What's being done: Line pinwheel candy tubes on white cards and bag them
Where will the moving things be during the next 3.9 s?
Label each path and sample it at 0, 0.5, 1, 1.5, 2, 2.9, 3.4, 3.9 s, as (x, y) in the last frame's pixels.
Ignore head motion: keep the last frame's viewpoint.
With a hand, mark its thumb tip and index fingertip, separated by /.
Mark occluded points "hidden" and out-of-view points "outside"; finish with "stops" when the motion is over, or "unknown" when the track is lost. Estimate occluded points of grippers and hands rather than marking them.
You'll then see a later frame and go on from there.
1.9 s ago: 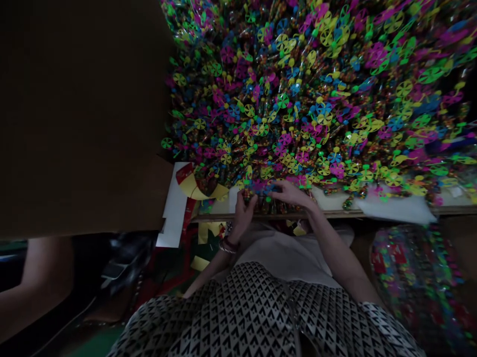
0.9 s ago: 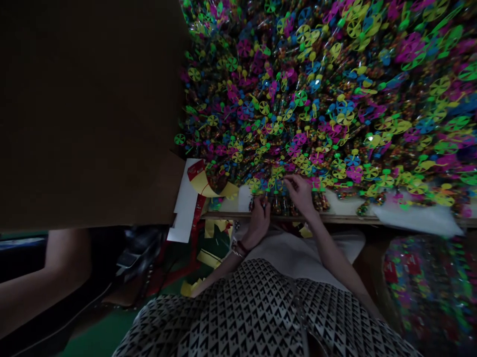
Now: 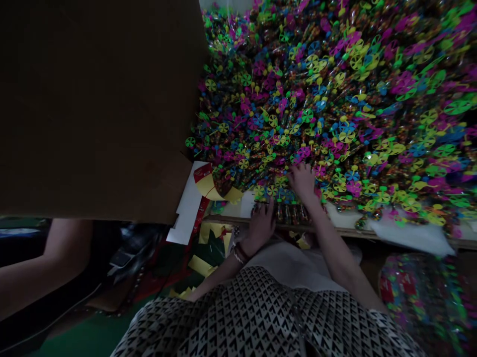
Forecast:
single pinwheel candy tube: hidden hidden hidden hidden (230, 163) (257, 198) stops
left hand: (274, 219)/(273, 199) (259, 212)/(257, 197) (264, 216)/(267, 206) (245, 205)/(248, 198) (236, 208)/(238, 199) (255, 216)/(256, 202) (255, 214)/(256, 201) (267, 205)/(261, 198)
right hand: (287, 174)/(287, 171) (274, 196)/(273, 198) (270, 197)/(264, 198) (239, 170)/(233, 160) (231, 152)/(230, 154) (264, 188)/(256, 191) (327, 200)/(322, 195) (328, 211)/(327, 208)

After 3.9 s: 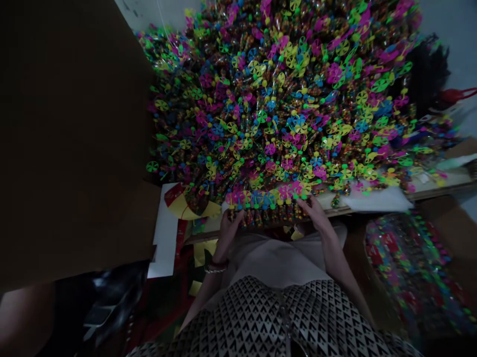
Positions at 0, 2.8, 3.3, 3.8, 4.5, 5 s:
white slotted card: hidden (280, 225) (291, 236) stops
row of pinwheel candy tubes: (268, 206) (284, 207) (295, 214) (294, 219) (292, 209) (286, 206)
clear plastic bag: (376, 200) (376, 200) (377, 197) (376, 194) (385, 187) (401, 196)
left hand: (243, 211)/(238, 205) (276, 180)/(270, 169) (288, 208)/(293, 197) (303, 210)/(311, 204) (332, 219)/(342, 213) (392, 207)/(390, 163)

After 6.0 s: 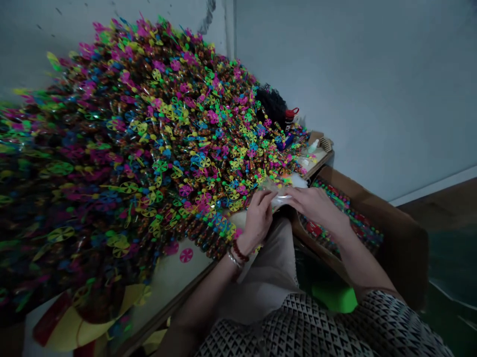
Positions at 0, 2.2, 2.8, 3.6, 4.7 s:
clear plastic bag: (282, 198) (247, 277) (225, 266) (223, 265) (208, 264)
right hand: (284, 200)/(281, 197) (263, 252)/(263, 255) (242, 235)/(249, 239) (247, 244)/(249, 244) (220, 221)/(223, 226)

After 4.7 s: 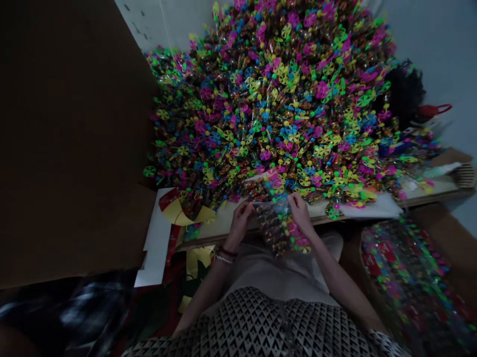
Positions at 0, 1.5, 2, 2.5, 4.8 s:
white slotted card: (267, 198) (298, 188) (390, 157) (364, 150) (365, 148)
clear plastic bag: (277, 226) (279, 216) (291, 197) (295, 200) (287, 194)
left hand: (253, 204)/(253, 208) (335, 194)/(332, 194) (291, 162)/(290, 161) (327, 179)/(319, 172) (315, 154)/(312, 158)
right hand: (290, 195)/(290, 201) (341, 164)/(333, 172) (454, 149)/(458, 151) (381, 172)/(395, 171) (448, 243)/(434, 247)

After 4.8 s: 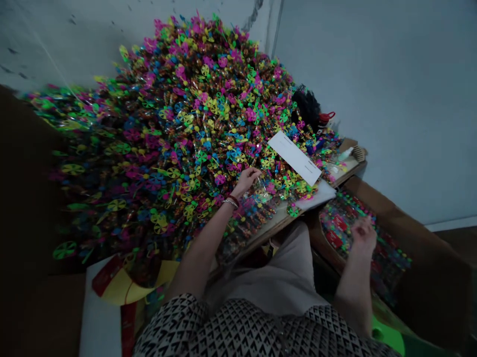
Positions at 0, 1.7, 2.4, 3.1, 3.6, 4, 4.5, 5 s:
row of pinwheel candy tubes: (246, 218) (239, 226) (246, 223) (239, 228) (245, 217) (244, 219) (231, 232) (237, 238)
clear plastic bag: (250, 215) (241, 226) (248, 222) (240, 228) (245, 217) (245, 218) (232, 231) (239, 237)
left hand: (261, 172)/(261, 176) (242, 192)/(246, 195) (261, 187)/(260, 168) (247, 195)/(250, 195) (273, 213)/(279, 203) unknown
right hand: (363, 210)/(358, 216) (264, 228)/(263, 223) (294, 204)/(298, 199) (269, 230)/(263, 225) (270, 232)/(266, 225) (268, 213)/(274, 209) (256, 229)/(265, 218) (258, 240)/(262, 223)

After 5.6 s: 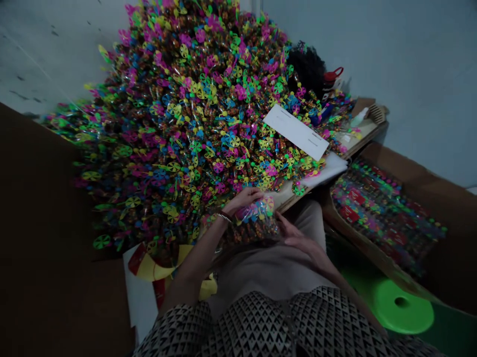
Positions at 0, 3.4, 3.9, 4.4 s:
row of pinwheel candy tubes: (246, 225) hidden hidden (437, 266)
clear plastic bag: (247, 225) hidden hidden (440, 267)
left hand: (265, 194)/(259, 200) (266, 227)/(275, 210) unknown

